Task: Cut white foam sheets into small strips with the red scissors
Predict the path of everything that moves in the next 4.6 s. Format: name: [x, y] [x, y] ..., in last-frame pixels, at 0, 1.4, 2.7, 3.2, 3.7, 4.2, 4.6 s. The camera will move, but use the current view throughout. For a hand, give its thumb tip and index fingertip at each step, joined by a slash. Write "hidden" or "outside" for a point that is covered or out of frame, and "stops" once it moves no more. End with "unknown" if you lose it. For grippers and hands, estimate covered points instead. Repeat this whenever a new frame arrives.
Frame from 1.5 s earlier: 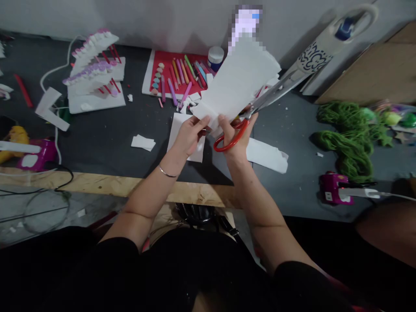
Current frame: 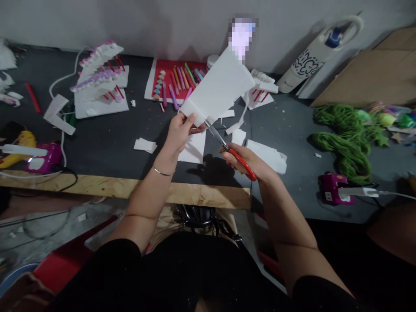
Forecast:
red-handled scissors: [227, 148] [222, 143] [220, 140] [219, 140] [222, 141] stops
large white foam sheet: [220, 87] [227, 103] [228, 100] [228, 101] [235, 105] [239, 106] [240, 106]
white foam template strip: [194, 113] [200, 112] [199, 112] [199, 113] [204, 119] stops
left hand: [201, 110]/[197, 112] [209, 112]/[204, 113] [205, 112]/[202, 116] [206, 113]/[204, 115] [211, 118]/[206, 122] [213, 121]/[208, 124] [213, 121]/[209, 124]
right hand: [218, 152]/[221, 157] [224, 144]/[212, 151] [209, 139]/[218, 149] stops

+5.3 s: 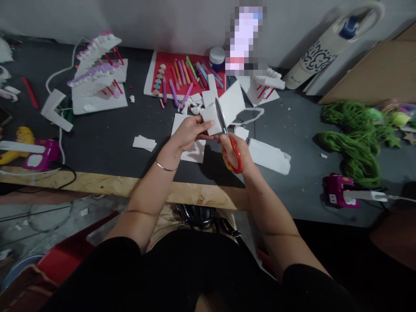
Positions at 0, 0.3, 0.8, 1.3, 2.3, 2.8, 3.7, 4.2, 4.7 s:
red-handled scissors: [227, 136] [241, 128] [238, 128] [239, 128] [252, 121] stops
large white foam sheet: [231, 102] [206, 104] [206, 104] [206, 104] [221, 101] [234, 104] [229, 104] [231, 104] [228, 107]
white foam template strip: [211, 120] [210, 121] [178, 118] [144, 133] [204, 119] [209, 122] [219, 127] stops
left hand: [219, 119]/[215, 124] [215, 122]/[215, 121] [178, 125]/[180, 117] [144, 134]/[141, 131] [203, 117]/[197, 121] [208, 121]/[199, 126] [218, 128]/[210, 132] [215, 123]/[217, 127] [213, 124]/[217, 128]
right hand: [218, 132]/[216, 146] [235, 125]/[228, 130] [233, 128]/[227, 133] [233, 127]/[228, 132] [230, 127]/[236, 123] [230, 129]/[240, 123] [226, 132]/[235, 123] [230, 131]/[237, 120] [229, 130]/[237, 116]

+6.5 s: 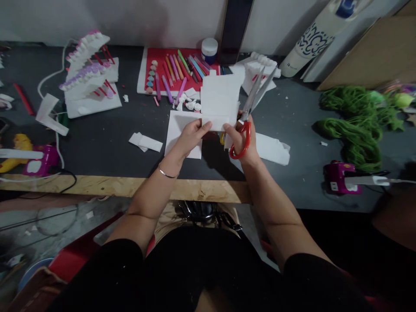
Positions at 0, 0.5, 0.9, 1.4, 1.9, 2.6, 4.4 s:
red-handled scissors: [245, 117] [245, 114] [241, 118] [249, 115] [250, 115] [222, 136] hidden
large white foam sheet: [220, 101] [203, 92] [191, 84] [221, 96] [221, 96] [176, 78] [194, 82]
white foam template strip: [216, 123] [203, 114] [196, 108] [218, 121] [218, 121] [185, 100] [199, 109]
left hand: [214, 119]/[212, 125] [201, 111]/[200, 121] [199, 107]/[197, 116] [213, 121]/[217, 124] [210, 115]/[217, 124] [183, 96]/[183, 109] [201, 105]/[195, 119]
right hand: [223, 124]/[230, 114] [226, 123]/[234, 115] [221, 127]/[229, 119] [225, 126]/[234, 113] [228, 123]/[235, 112] [213, 138]/[214, 142] unknown

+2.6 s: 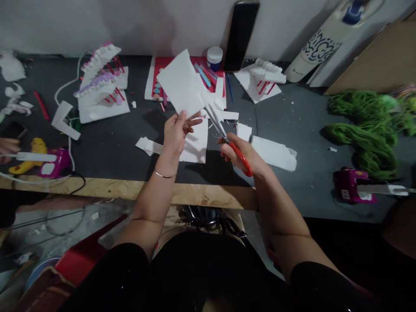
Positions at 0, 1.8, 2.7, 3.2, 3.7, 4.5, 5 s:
red-handled scissors: [228, 141] hidden [230, 137] [230, 138] [236, 144] [258, 126] [258, 126]
large white foam sheet: [183, 85] [201, 88] [201, 88] [202, 91] [171, 78] [240, 105] [242, 104]
white foam template strip: [191, 106] [205, 114] [207, 113] [205, 115] [181, 102] [223, 126] [222, 124]
left hand: [190, 102]/[189, 114] [207, 111]/[201, 124] [206, 111]/[204, 121] [205, 112]/[200, 122] [180, 100]/[181, 108] [223, 129]/[222, 128] [224, 128]/[221, 133]

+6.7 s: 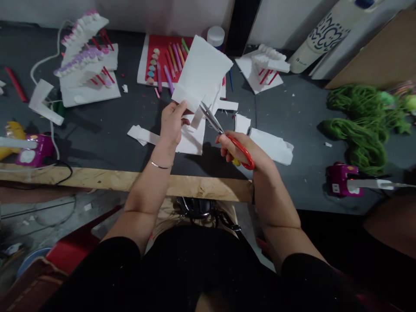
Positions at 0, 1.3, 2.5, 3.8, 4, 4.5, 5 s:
large white foam sheet: [203, 73] [200, 78] [205, 70] [225, 89] [226, 89] [226, 87] [230, 90]
white foam template strip: [186, 97] [184, 97] [188, 97] [200, 107] [200, 106] [199, 105] [202, 109]
left hand: [190, 95]/[187, 103] [190, 97]/[182, 103] [190, 95]/[186, 101] [204, 106]/[198, 107] [205, 106]/[198, 108] [203, 105]/[199, 108] [206, 110]/[204, 111]

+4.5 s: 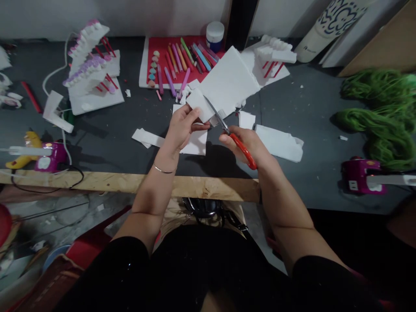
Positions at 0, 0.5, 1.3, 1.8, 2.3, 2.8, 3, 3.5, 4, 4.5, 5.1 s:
red-handled scissors: [229, 132] [228, 131] [228, 131] [227, 130] [228, 130] [237, 118] [247, 113] [247, 114] [240, 106] [240, 105] [248, 111]
large white foam sheet: [228, 83] [233, 86] [235, 87] [234, 87] [239, 90] [216, 91] [216, 91] [216, 91] [216, 91] [215, 95] [227, 92]
white foam template strip: [200, 105] [204, 108] [206, 109] [205, 108] [209, 110] [201, 106] [198, 105] [158, 105] [147, 130] [138, 124] [206, 106]
small white foam strip: hidden hidden hidden hidden hidden hidden hidden [162, 101] [152, 123] [152, 131] [152, 131]
left hand: [205, 104]/[201, 108] [208, 109]/[206, 110] [209, 109]/[209, 112] [208, 109]/[208, 111] [212, 111]/[211, 115] [206, 104]/[202, 109] [203, 105]/[198, 104] [161, 101]/[152, 98] [150, 129]/[142, 123] [140, 117]/[137, 116] [201, 100]/[198, 106]
right hand: [213, 135]/[228, 145] [215, 136]/[222, 143] [213, 134]/[224, 142] [213, 134]/[222, 143] [213, 132]/[224, 143] [228, 117]/[227, 131] [237, 110]/[228, 123] [228, 115]/[232, 112] [222, 109]/[233, 96] [222, 106]/[227, 109] [226, 122]/[231, 114]

